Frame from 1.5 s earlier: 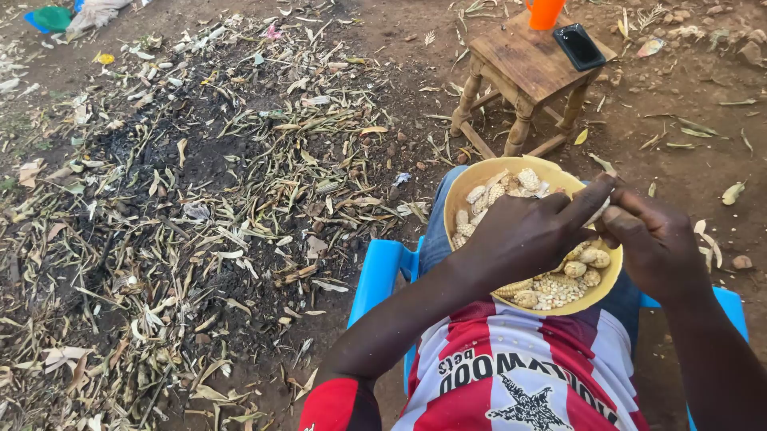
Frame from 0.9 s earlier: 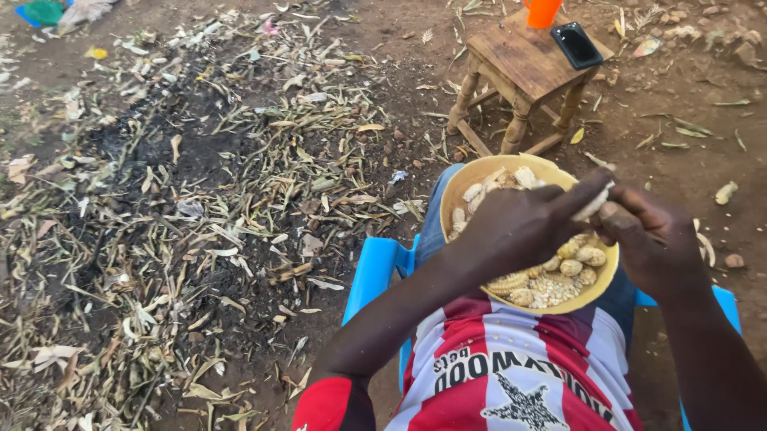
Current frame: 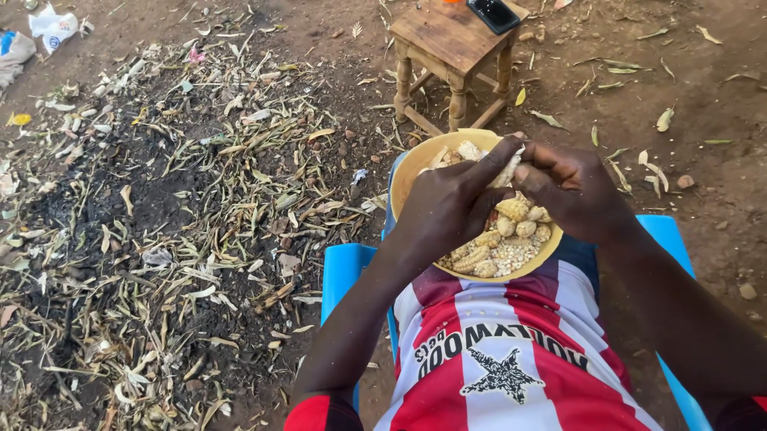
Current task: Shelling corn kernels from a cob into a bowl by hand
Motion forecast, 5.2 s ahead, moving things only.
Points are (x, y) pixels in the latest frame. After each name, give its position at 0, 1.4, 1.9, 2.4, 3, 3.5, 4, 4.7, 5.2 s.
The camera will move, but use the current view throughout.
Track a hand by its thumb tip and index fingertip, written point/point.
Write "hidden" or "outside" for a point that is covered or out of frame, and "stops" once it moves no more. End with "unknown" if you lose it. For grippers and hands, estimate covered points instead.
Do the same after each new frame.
small white corn cob: (508, 168) (503, 161) (512, 165) (502, 164) (484, 149) (491, 157) (495, 157) (503, 171) (495, 161)
left hand: (507, 191)/(516, 137) (500, 187)/(502, 140) (491, 197)/(513, 142) (501, 187)/(500, 136) (490, 170)/(480, 115) (501, 183)/(491, 122) (507, 191)/(500, 123) (514, 198)/(514, 140) (510, 193)/(507, 132)
right hand: (520, 173)/(500, 161) (516, 163)/(492, 154) (523, 160)/(511, 176) (515, 167)/(505, 168) (515, 156)/(502, 142) (508, 166)/(487, 157) (520, 164)/(507, 153) (502, 173)/(503, 188) (517, 170)/(493, 164)

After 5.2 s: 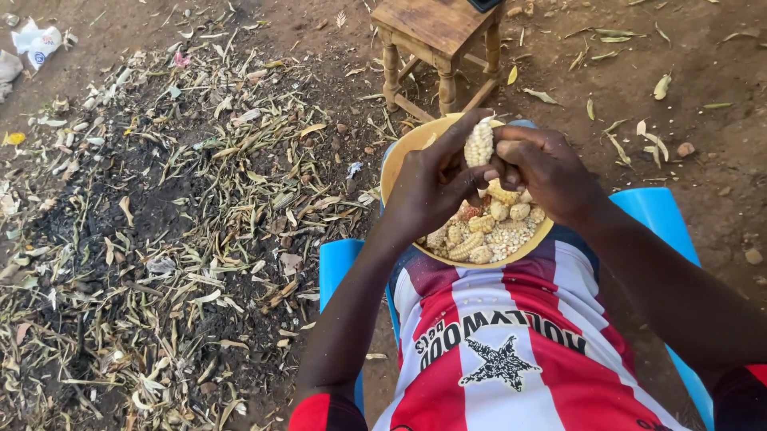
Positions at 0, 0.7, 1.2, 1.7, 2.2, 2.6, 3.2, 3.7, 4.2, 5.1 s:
left hand: (496, 176)/(488, 112) (494, 180)/(483, 115) (492, 178)/(482, 117) (494, 185)/(482, 111) (491, 178)/(484, 122) (496, 184)/(491, 119) (486, 181)/(486, 119) (488, 178)/(479, 119) (480, 182)/(483, 123) (481, 181)/(486, 132)
right hand: (504, 150)/(480, 146) (491, 163)/(465, 149) (505, 166)/(492, 165) (491, 157)/(472, 151) (508, 164)/(486, 158) (509, 159)/(482, 151) (503, 157)/(500, 173) (502, 151)/(480, 147) (500, 156)/(491, 163) (497, 143)/(477, 146)

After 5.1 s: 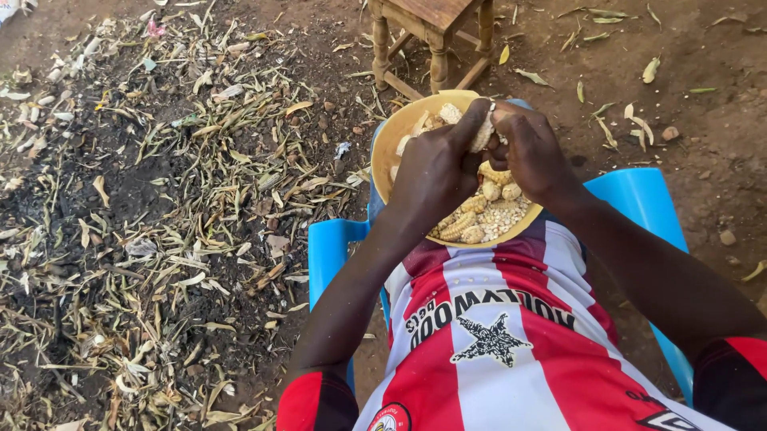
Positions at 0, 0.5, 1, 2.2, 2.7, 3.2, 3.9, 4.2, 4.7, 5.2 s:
small white corn cob: (483, 129) (478, 125) (472, 107) (489, 122) (475, 112) (478, 112) (478, 118) (483, 123) (488, 129) (478, 125)
left hand: (478, 156)/(486, 104) (484, 154)/(483, 95) (489, 140)/(469, 64) (492, 149)/(493, 84) (502, 150)/(479, 74) (500, 151)/(485, 72) (492, 156)/(479, 79) (480, 150)/(487, 80) (482, 157)/(492, 89) (485, 156)/(483, 89)
right hand: (495, 116)/(474, 120) (492, 122)/(487, 138) (503, 105)/(486, 100) (504, 118)/(491, 133) (498, 124)/(478, 117) (500, 125)/(483, 126) (500, 129)/(473, 126) (485, 120)/(468, 124) (500, 116)/(492, 141) (495, 128)/(474, 117)

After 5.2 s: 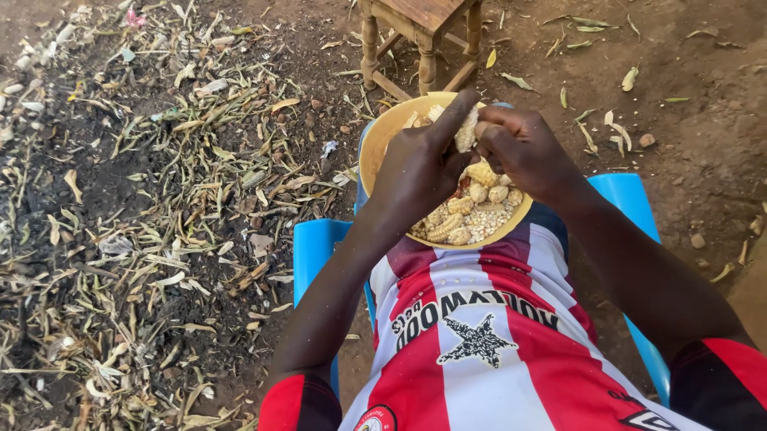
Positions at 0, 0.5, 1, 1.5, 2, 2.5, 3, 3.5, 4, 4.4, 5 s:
right hand: (484, 132)/(463, 120) (477, 123)/(482, 152) (488, 133)/(478, 141) (480, 132)/(468, 148) (485, 133)/(463, 130) (475, 140)/(463, 147) (479, 142)/(471, 157) (488, 138)/(460, 128) (488, 137)/(477, 148) (485, 131)/(477, 148) (480, 124)/(462, 127)

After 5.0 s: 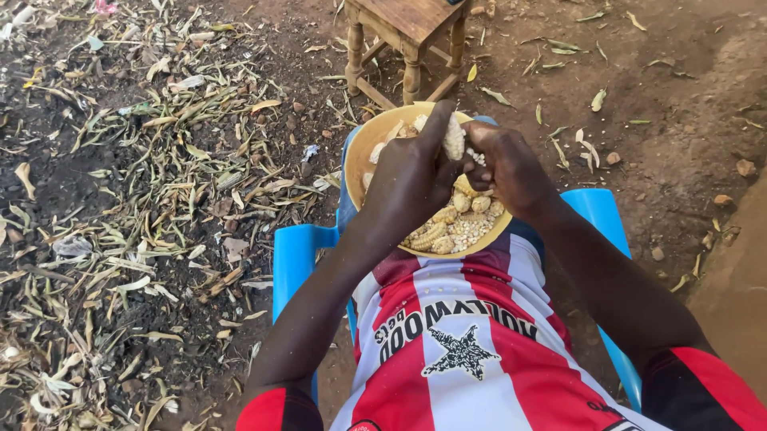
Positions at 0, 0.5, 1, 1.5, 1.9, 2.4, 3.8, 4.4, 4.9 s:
small white corn cob: (453, 136) (459, 142) (453, 142) (455, 141) (459, 141) (456, 147) (449, 131) (444, 150) (445, 140)
left hand: (463, 166)/(452, 104) (459, 171)/(456, 111) (464, 172)/(455, 110) (459, 171)/(452, 107) (456, 169)/(460, 103) (452, 176)/(457, 115) (466, 140)/(428, 158) stops
right hand: (471, 136)/(453, 138) (474, 147)/(458, 154) (470, 150)/(449, 149) (470, 151)/(451, 157) (468, 144)/(460, 156) (466, 143)/(467, 169) (467, 159)/(458, 145) (461, 169)/(463, 176) (462, 169)/(458, 170)

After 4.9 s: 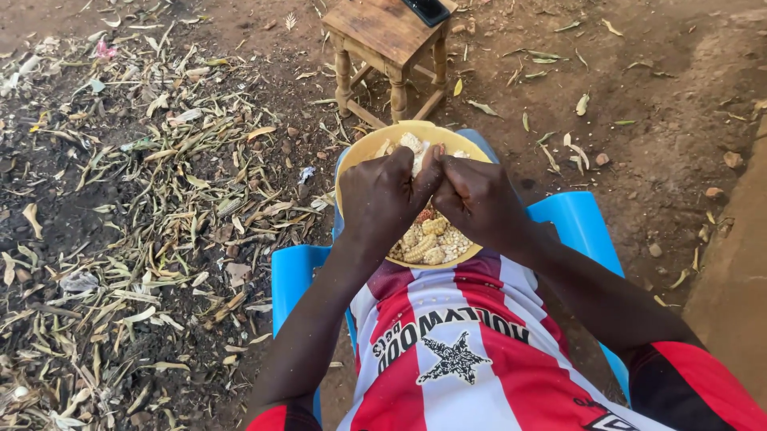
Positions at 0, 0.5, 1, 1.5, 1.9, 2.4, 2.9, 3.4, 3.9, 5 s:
small white corn cob: (419, 157) (422, 161) (413, 155) (421, 161) (418, 159) (419, 158) (419, 159) (424, 145) (431, 143) (438, 159)
left hand: (435, 152)/(404, 180) (410, 132)/(398, 176) (433, 149)/(405, 180) (440, 158)/(407, 176) (422, 142)/(406, 164) (432, 148)/(408, 170) (440, 156)/(407, 173) (423, 148)/(404, 158) (428, 152)/(420, 146) (393, 158)/(386, 153)
right hand: (438, 182)/(436, 183) (444, 150)/(425, 133) (432, 177)/(431, 177) (446, 165)/(446, 180) (443, 169)/(426, 144) (439, 174)/(432, 159) (447, 169)/(443, 175) (455, 152)/(442, 119) (447, 162)/(443, 125) (439, 166)/(448, 152)

